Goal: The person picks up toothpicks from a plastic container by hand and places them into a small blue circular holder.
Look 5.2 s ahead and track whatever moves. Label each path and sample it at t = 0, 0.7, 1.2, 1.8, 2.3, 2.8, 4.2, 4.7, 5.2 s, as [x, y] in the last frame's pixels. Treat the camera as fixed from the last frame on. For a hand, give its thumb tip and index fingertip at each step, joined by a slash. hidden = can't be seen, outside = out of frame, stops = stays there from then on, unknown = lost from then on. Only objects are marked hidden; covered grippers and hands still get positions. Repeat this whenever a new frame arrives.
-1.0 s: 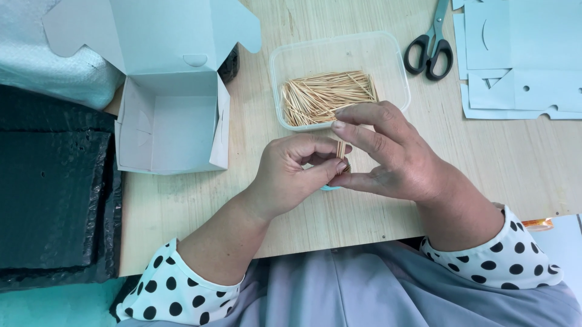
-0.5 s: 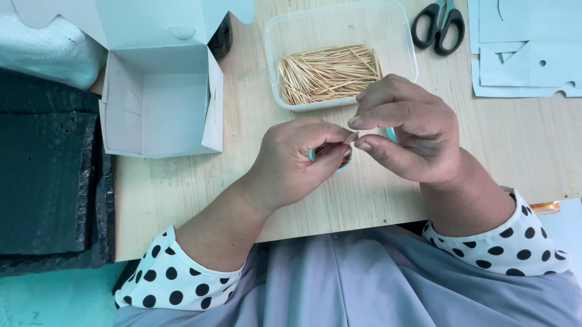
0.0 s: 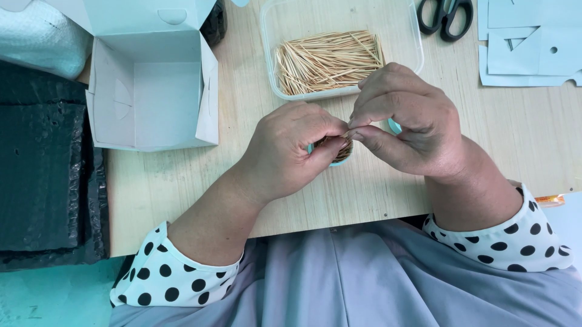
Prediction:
left hand: [347, 135]/[348, 140] [300, 130]/[331, 136] [315, 124]/[336, 134] [332, 134]/[342, 135] [324, 128]/[333, 131] [311, 91]/[331, 94] [323, 56]/[303, 75] [328, 57]/[311, 76] [323, 35]/[317, 26]
right hand: [354, 128]/[355, 129] [335, 137]/[339, 141] [376, 124]/[350, 135] [388, 126]/[349, 140] [376, 122]/[344, 139] [371, 61]/[354, 61] [350, 45]/[359, 58] [358, 17]/[355, 21] [357, 16]/[354, 21]

